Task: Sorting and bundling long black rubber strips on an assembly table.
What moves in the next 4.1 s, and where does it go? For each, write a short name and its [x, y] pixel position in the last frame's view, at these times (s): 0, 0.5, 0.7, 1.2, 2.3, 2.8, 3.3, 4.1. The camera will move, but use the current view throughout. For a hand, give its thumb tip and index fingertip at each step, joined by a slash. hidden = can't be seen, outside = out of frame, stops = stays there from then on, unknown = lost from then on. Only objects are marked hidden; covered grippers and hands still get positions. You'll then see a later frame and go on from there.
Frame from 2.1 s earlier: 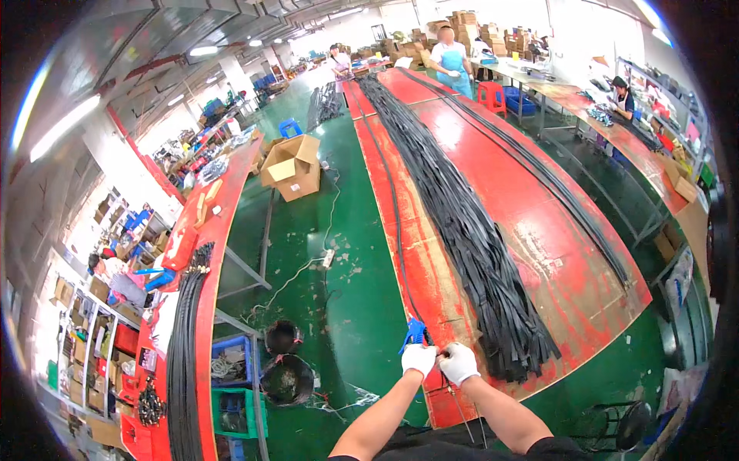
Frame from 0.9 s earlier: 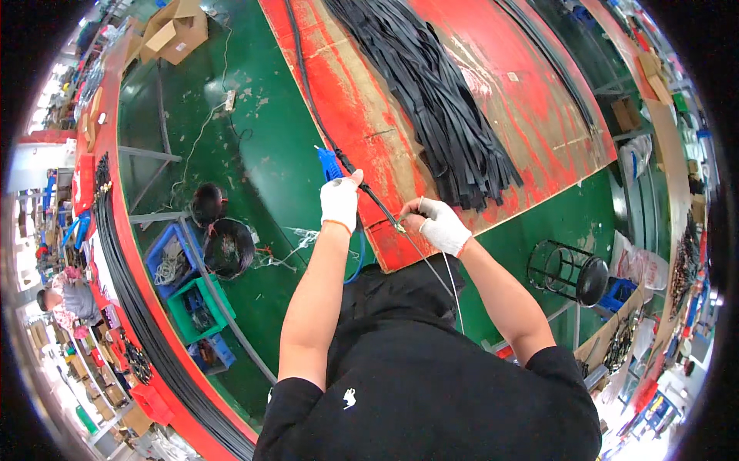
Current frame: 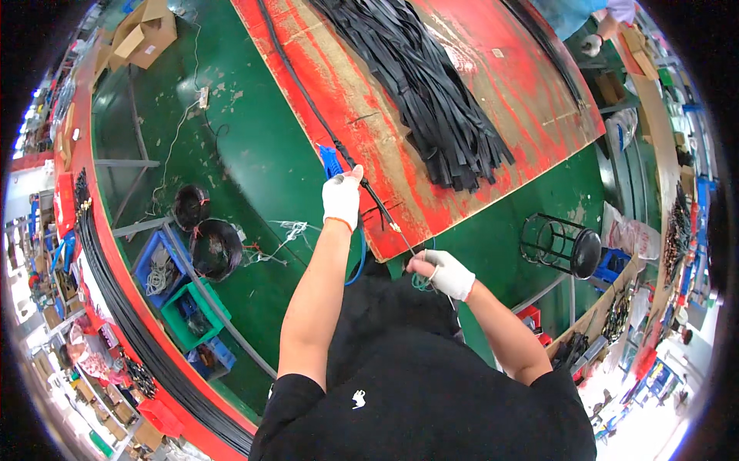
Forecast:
blue air blow gun: [330, 163] [340, 159] [349, 153] [350, 157] [361, 208] [369, 207] [363, 211] [366, 194]
long black rubber-sleeved cable: [307, 98] [314, 74] [279, 24] [303, 65] [351, 139] [351, 142] [345, 139] [352, 147]
thin metal pull wire: [456, 317] [477, 330] [465, 316] [463, 318] [445, 302] [449, 303] [441, 291] [434, 279]
left hand: [359, 166]/[358, 175] [375, 181]/[364, 180] [367, 181]/[362, 176] [365, 190]/[358, 192] [392, 216]/[389, 209] [384, 213]/[389, 207] [383, 223]/[382, 230] [385, 202]/[384, 211]
right hand: [413, 263]/[410, 268] [423, 253]/[420, 259] [410, 250]/[407, 252] [407, 252]/[407, 248] [422, 243]/[422, 255] [420, 248]/[417, 261] [394, 216]/[389, 221] [393, 213]/[390, 220]

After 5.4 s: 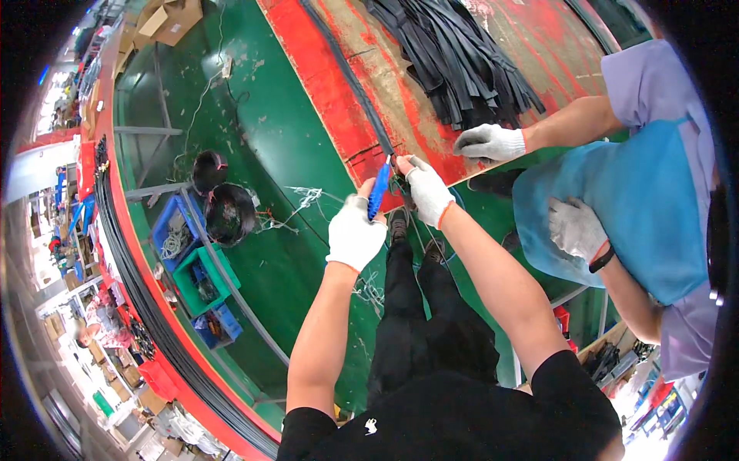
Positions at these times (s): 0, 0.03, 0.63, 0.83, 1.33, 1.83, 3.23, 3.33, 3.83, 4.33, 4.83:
blue air blow gun: [380, 189] [381, 190] [380, 177] [377, 179] [385, 172] [382, 163] [386, 156] stops
long black rubber-sleeved cable: [349, 76] [348, 76] [349, 75] [344, 79] [350, 79] [356, 84] [366, 90] [370, 92] [368, 94] [367, 98] [351, 68]
left hand: [377, 209]/[366, 175] [377, 211]/[368, 176] [387, 192]/[372, 165] [383, 195]/[370, 174] [390, 187]/[381, 145] [393, 179]/[386, 145] [397, 167]/[387, 143] stops
right hand: [400, 157]/[394, 169] [400, 157]/[394, 168] [393, 159]/[387, 168] [391, 162]/[385, 171] [393, 157]/[391, 167] [403, 167]/[402, 174] [406, 169]/[400, 179] [408, 172]/[402, 181] [413, 195]/[411, 205] [421, 184]/[416, 195] [406, 190]/[403, 197]

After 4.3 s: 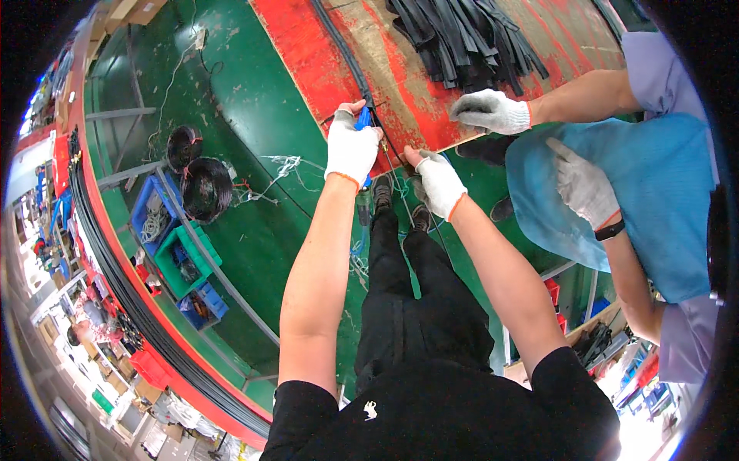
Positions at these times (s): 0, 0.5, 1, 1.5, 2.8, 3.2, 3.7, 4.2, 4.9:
blue air blow gun: [364, 119] [367, 117] [350, 155] [313, 151] [317, 165] [305, 209] [348, 235] hidden hidden
long black rubber-sleeved cable: [345, 53] [328, 21] [320, 10] outside outside outside outside outside outside
thin metal pull wire: hidden hidden [466, 296] hidden [477, 260] [479, 259] hidden hidden [497, 339]
left hand: [377, 130]/[364, 105] [378, 130]/[366, 105] [363, 159]/[352, 137] [322, 153]/[316, 140] [330, 169]/[325, 150] [317, 211]/[308, 193] [357, 247]/[360, 224] [433, 214]/[413, 205] [380, 190]/[376, 185]
right hand: [408, 149]/[403, 160] [391, 155]/[388, 163] [422, 143]/[406, 156] [400, 133]/[405, 130] [420, 142]/[421, 149] [460, 171]/[460, 178] [462, 164]/[458, 176] [477, 175]/[470, 183] [471, 156]/[463, 167]

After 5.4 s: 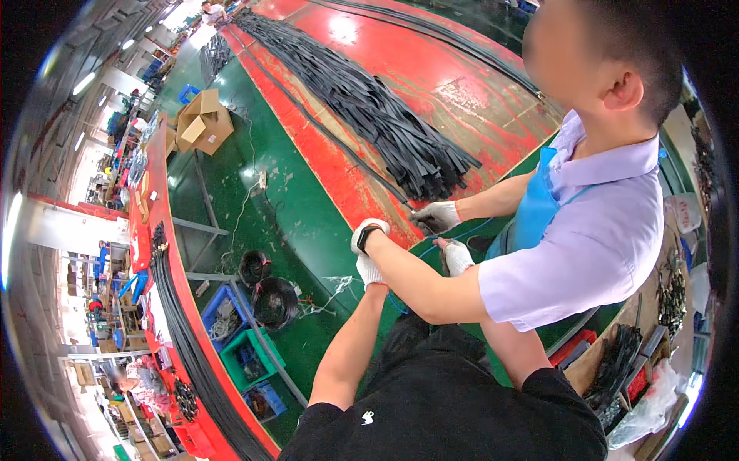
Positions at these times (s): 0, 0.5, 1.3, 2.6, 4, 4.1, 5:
blue air blow gun: hidden [406, 258] [397, 209] [433, 269] [449, 289] [450, 291] [455, 289]
long black rubber-sleeved cable: [312, 121] [324, 115] [344, 135] [313, 104] [346, 134] [348, 132] [311, 106]
thin metal pull wire: hidden hidden [476, 332] [479, 311] [465, 305] stops
left hand: [365, 248]/[372, 236] [396, 224]/[397, 225] [404, 203]/[401, 209] [434, 272]/[433, 264] [455, 291]/[449, 290] stops
right hand: [439, 237]/[436, 242] [451, 245]/[447, 249] [476, 253]/[473, 258] [456, 234]/[451, 237] [463, 235]/[463, 236] [454, 236]/[457, 233] [421, 208]/[431, 204]

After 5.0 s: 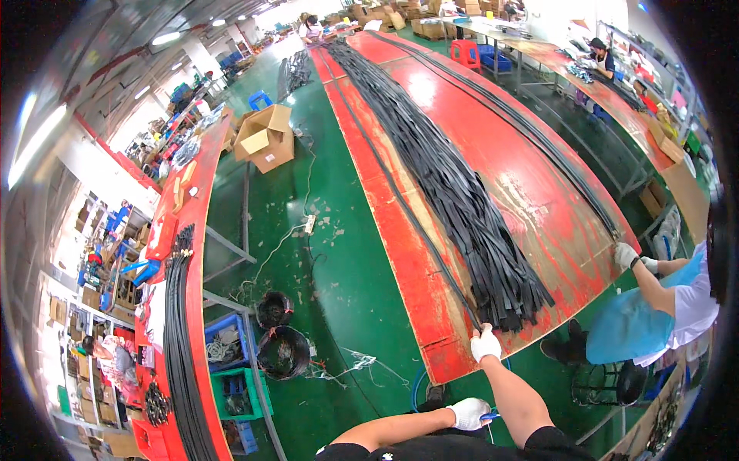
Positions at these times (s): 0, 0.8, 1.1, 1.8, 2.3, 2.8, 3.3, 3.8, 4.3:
long black rubber-sleeved cable: [389, 182] [390, 176] [389, 177] [423, 218] [430, 236] [431, 238] [429, 234] [419, 211] [422, 210]
thin metal pull wire: [491, 434] [492, 435] [497, 438] [499, 430] [503, 422] [501, 426] [501, 427] hidden hidden
right hand: [475, 330]/[483, 327] [477, 330]/[476, 335] [479, 326]/[478, 332] [488, 341]/[478, 346] [488, 350]/[481, 353] [487, 354]/[481, 356] [484, 355]/[484, 358] [469, 335]/[477, 334] [476, 347]/[481, 345]

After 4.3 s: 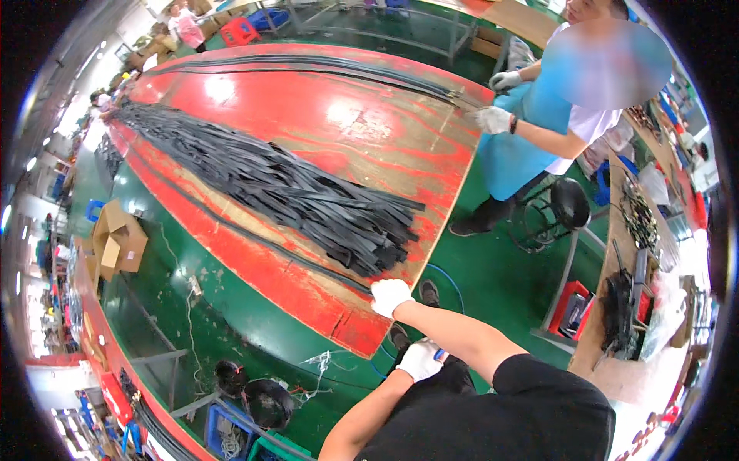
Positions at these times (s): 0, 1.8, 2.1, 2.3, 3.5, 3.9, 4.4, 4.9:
blue air blow gun: [439, 354] [452, 330] [461, 323] [465, 316] [475, 248] [469, 250] stops
long black rubber-sleeved cable: [231, 227] [146, 278] [129, 266] [146, 233] [342, 38] [375, 44] [393, 28] [393, 28]
thin metal pull wire: hidden hidden hidden hidden [499, 251] [502, 250] [518, 258] hidden
left hand: [447, 353]/[446, 347] [456, 335]/[449, 333] [466, 329]/[459, 328] [468, 322]/[460, 322] [481, 248]/[474, 253] stops
right hand: [375, 300]/[379, 294] [351, 270]/[357, 269] [337, 234]/[342, 231] [329, 200]/[333, 199] [423, 110]/[423, 116] [440, 118]/[439, 117] [471, 159]/[466, 156] [456, 280]/[448, 276]

